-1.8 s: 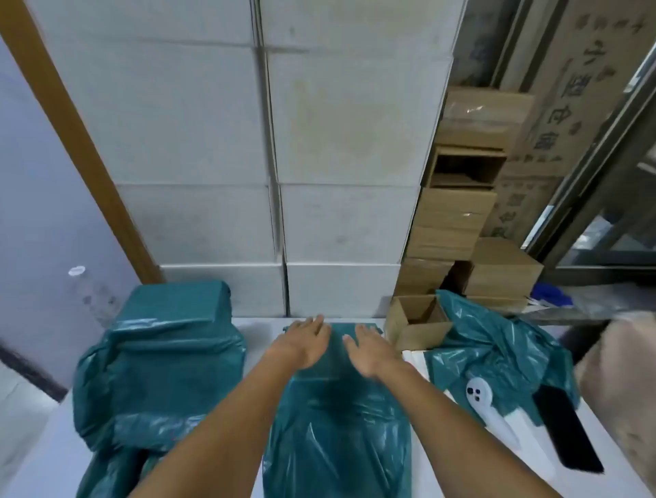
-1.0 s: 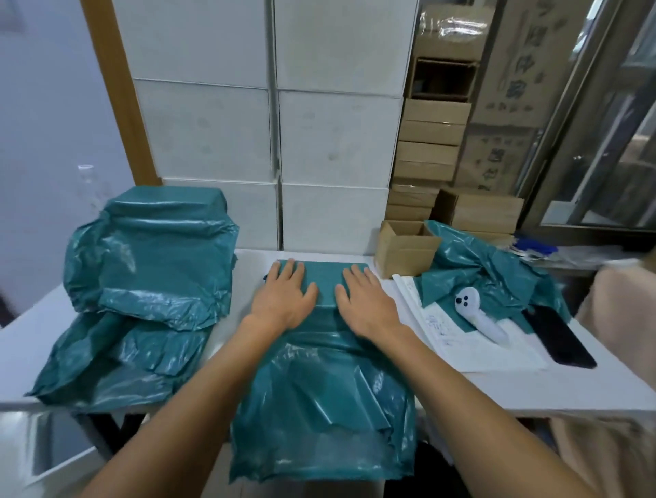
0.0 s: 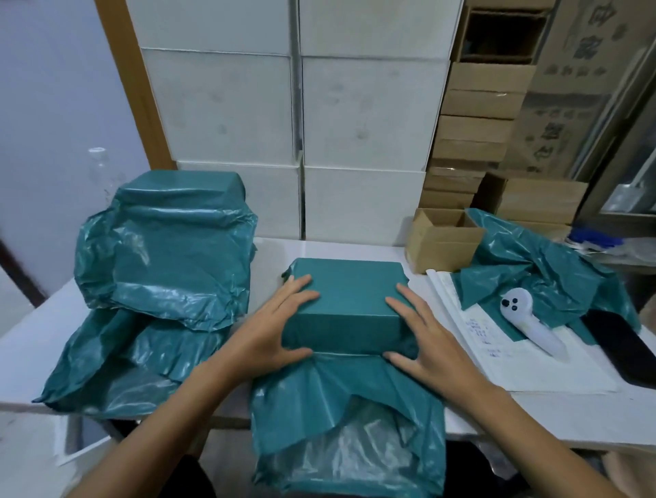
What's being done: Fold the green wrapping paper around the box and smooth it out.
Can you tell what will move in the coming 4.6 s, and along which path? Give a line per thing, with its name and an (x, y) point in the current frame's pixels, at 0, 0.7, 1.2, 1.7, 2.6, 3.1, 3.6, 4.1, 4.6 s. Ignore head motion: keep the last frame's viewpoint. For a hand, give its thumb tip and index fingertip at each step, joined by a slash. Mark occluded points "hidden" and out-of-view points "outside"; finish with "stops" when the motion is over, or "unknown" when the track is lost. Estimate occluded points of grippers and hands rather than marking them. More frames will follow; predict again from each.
large box in green plastic wrap: (346, 339) (346, 336) (345, 335) (354, 298) (354, 285) (352, 294) (349, 303) (359, 303) (355, 309)
left hand: (313, 350)/(317, 292) (288, 362)/(285, 280) (247, 430)/(279, 409) (273, 267)/(281, 271) (305, 239)/(311, 237) (297, 246)/(290, 241) (288, 259)/(306, 243) (333, 251)/(343, 250) (348, 261)/(349, 260)
right hand: (385, 354)/(386, 296) (435, 384)/(435, 329) (424, 444)/(402, 421) (432, 289)/(420, 296) (402, 248)/(400, 242) (398, 257)/(412, 270) (401, 259)/(401, 254) (381, 254)/(385, 262) (366, 256)/(368, 275)

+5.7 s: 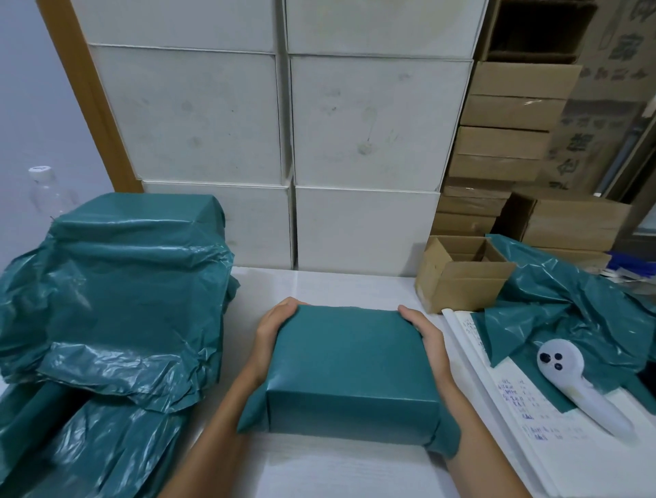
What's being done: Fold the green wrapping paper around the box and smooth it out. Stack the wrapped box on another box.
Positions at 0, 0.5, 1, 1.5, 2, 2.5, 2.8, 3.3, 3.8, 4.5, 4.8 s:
large box in green plastic wrap: (351, 375) (350, 378) (351, 376) (349, 378) (351, 381) (348, 336) (348, 291) (347, 273) stops
box in green plastic wrap: (123, 293) (123, 293) (123, 293) (123, 293) (123, 293) (123, 293) (123, 293) (123, 293) (123, 293) (123, 293) (176, 278)
left hand: (298, 303)/(309, 316) (301, 304)/(303, 323) (291, 303)/(311, 316) (288, 291)/(304, 273) (308, 311)/(325, 303) (313, 282)/(324, 274) (318, 248)/(328, 246) (295, 219)/(301, 231) (298, 228)/(306, 240) (184, 138)/(198, 127) (23, 204)/(34, 194)
right hand: (395, 308)/(394, 324) (395, 311)/(394, 328) (398, 307)/(390, 321) (434, 304)/(427, 292) (379, 332)/(380, 318) (376, 295)/(373, 285) (369, 259)/(367, 251) (380, 238)/(395, 240) (393, 234)/(391, 256) (251, 209)/(264, 189) (178, 222)/(197, 213)

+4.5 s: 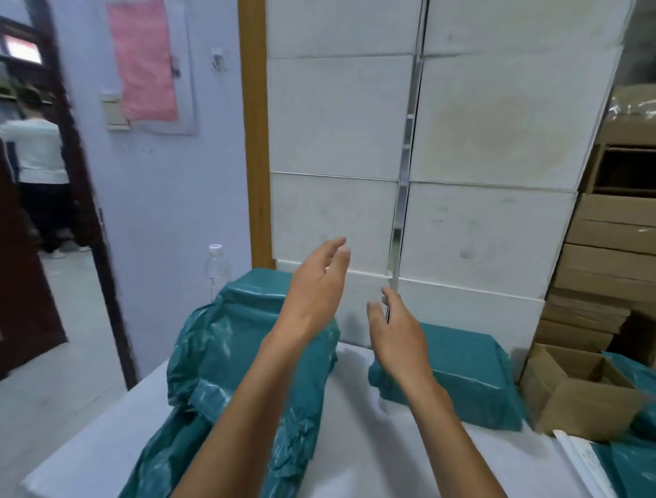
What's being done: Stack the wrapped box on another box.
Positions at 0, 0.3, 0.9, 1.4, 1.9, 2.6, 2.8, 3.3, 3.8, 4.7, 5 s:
box in green plastic wrap: (246, 344) (282, 342) (307, 334) (440, 376) (428, 464) (418, 456) (422, 462) (432, 473) (435, 486) (436, 493) (439, 483)
left hand: (343, 248)/(347, 238) (225, 279)/(225, 270) (243, 280)/(253, 275) (393, 341)/(396, 323) (396, 491)/(392, 437) (410, 489)/(422, 424) (398, 493)/(411, 421) (402, 493)/(417, 424) outside/(414, 431) outside outside
right hand: (374, 300)/(381, 283) (315, 302)/(323, 295) (333, 301)/(344, 290) (531, 377)/(528, 351) (519, 496)/(520, 469) outside/(453, 434) outside/(471, 441) outside/(514, 469) outside/(516, 480) outside outside

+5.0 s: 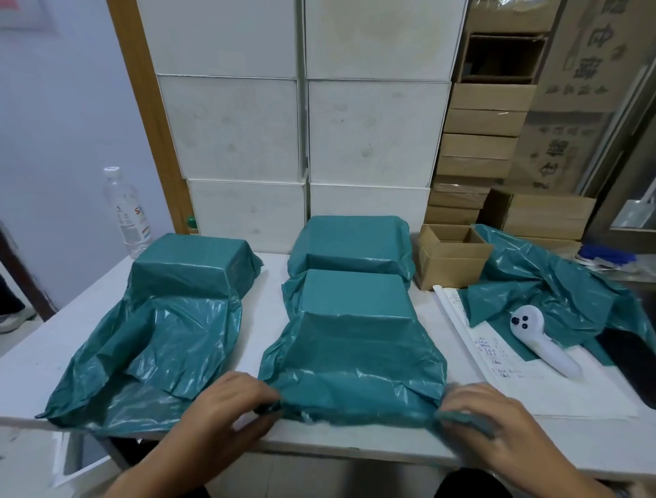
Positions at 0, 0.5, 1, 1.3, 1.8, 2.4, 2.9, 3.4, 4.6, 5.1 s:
box in green plastic wrap: (355, 341) (360, 292) (358, 305) (358, 325) (356, 335) (357, 339) (353, 337) (354, 338) (356, 218) (354, 219)
left hand: (281, 407)/(281, 402) (293, 243)/(297, 255) (301, 255)/(306, 264) (298, 277)/(299, 272) (300, 288)/(321, 295) (360, 299)/(350, 284) (317, 289)/(334, 290) (304, 291)/(324, 295) (314, 185)/(324, 183) (313, 194)/(322, 186)
right hand: (440, 416)/(435, 411) (433, 256)/(429, 258) (415, 261)/(407, 266) (407, 286)/(404, 299) (402, 290)/(418, 288) (365, 292)/(367, 297) (387, 294)/(378, 300) (390, 293)/(377, 302) (391, 195)/(397, 195) (389, 185)/(385, 206)

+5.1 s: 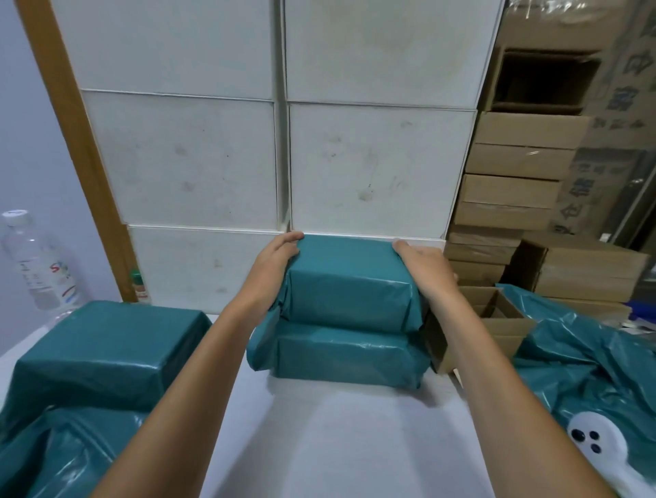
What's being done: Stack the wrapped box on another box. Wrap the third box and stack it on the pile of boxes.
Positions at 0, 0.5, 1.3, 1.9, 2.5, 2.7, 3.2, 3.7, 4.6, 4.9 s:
box in green plastic wrap: (97, 390) (97, 390) (97, 390) (113, 423) outside outside outside outside outside outside
left hand: (294, 249)/(307, 237) (290, 248)/(300, 235) (65, 266)/(98, 256) (13, 362)/(48, 372) outside/(75, 497) outside/(194, 496) outside/(245, 462) outside outside outside
right hand: (397, 238)/(390, 264) (409, 247)/(397, 268) (218, 346)/(205, 336) (148, 360)/(170, 341) (267, 477)/(267, 428) (374, 489)/(365, 438) outside/(470, 451) outside outside outside

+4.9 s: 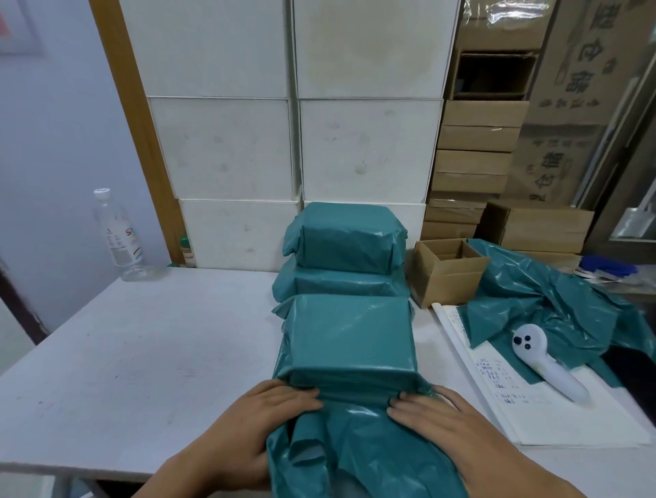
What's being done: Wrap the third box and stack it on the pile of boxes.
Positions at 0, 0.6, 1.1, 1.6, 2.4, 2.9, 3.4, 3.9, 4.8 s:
box in green plastic wrap: (352, 380) (351, 376) (364, 311) (351, 323) (344, 362) (340, 375) (343, 370) (344, 375) (348, 184)
left hand: (304, 446)/(327, 399) (300, 426)/(310, 400) (297, 314)/(303, 307) (302, 300)/(309, 300) (289, 319)/(288, 317) (306, 321)/(346, 308) (293, 319)/(320, 319) (297, 324)/(309, 334) (309, 150)/(316, 163)
right hand: (415, 439)/(388, 406) (418, 412)/(401, 418) (412, 328)/(412, 321) (405, 303)/(398, 311) (396, 324)/(420, 340) (353, 320)/(342, 300) (371, 329)/(366, 321) (382, 330)/(375, 328) (395, 161)/(383, 155)

